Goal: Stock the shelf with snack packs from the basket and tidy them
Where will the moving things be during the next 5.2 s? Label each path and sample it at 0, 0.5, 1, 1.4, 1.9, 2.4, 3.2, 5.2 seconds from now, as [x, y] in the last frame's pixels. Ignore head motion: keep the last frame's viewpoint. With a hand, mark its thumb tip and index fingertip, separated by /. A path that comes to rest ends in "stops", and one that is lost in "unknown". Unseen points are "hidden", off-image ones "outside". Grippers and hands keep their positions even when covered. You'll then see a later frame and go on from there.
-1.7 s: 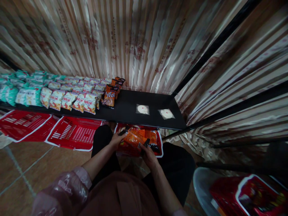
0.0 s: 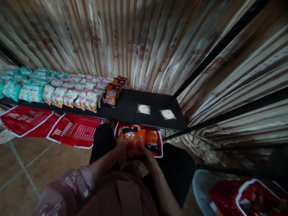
orange and black snack pack: [132, 142] [133, 142] [135, 142] [137, 139] [139, 138] [138, 136] [134, 135] [128, 123]
right hand: [141, 146]/[137, 145] [139, 146]/[137, 144] [140, 146]/[139, 143] [139, 146]/[139, 144] [138, 147]/[141, 144] [137, 148]/[139, 142] [137, 145]/[136, 140] [128, 127]/[129, 127]

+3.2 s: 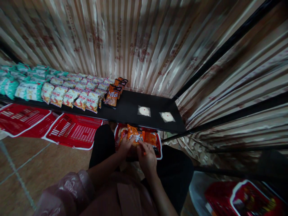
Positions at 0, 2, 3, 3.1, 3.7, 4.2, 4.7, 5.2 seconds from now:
orange and black snack pack: [135, 136] [130, 124] [115, 101] [115, 101] [111, 99] stops
right hand: [139, 147]/[137, 141] [130, 128]/[130, 129] [114, 105]/[117, 105] [113, 105]/[116, 105] [109, 102]/[112, 101] [109, 102]/[113, 99] [122, 96]/[123, 95] [122, 91]/[122, 91]

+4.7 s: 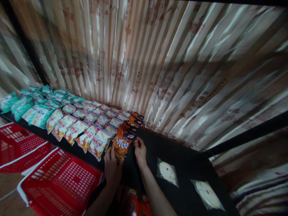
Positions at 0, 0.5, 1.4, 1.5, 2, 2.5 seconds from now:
orange and black snack pack: [122, 145] [123, 143] [122, 143] [122, 143] [123, 143] [126, 141]
right hand: [136, 140]/[136, 138] [135, 131]/[135, 131] [137, 130]/[137, 130] [137, 130]/[137, 129] [132, 137]/[132, 138] [133, 135]/[133, 133]

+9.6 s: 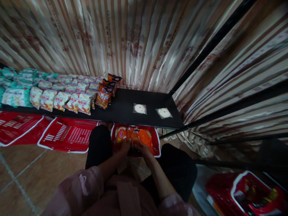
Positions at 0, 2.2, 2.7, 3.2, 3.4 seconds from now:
orange and black snack pack: [134, 137] [134, 140] [136, 141] [137, 142] [138, 143]
right hand: [135, 145]/[133, 142] [146, 146]/[146, 142] unknown

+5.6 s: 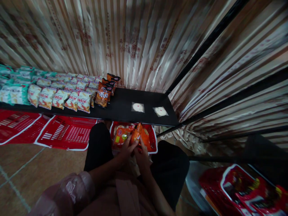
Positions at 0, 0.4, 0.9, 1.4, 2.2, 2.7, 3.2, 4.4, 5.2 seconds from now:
orange and black snack pack: [136, 136] [131, 132] [132, 130] [134, 124] [117, 109] [107, 103] [103, 102] [100, 99] [100, 100]
left hand: [138, 142]/[136, 136] [136, 141]/[133, 137] [131, 137]/[131, 136] [129, 132]/[128, 130] [112, 119]/[111, 114] [104, 113]/[102, 109] [99, 113]/[97, 107] stops

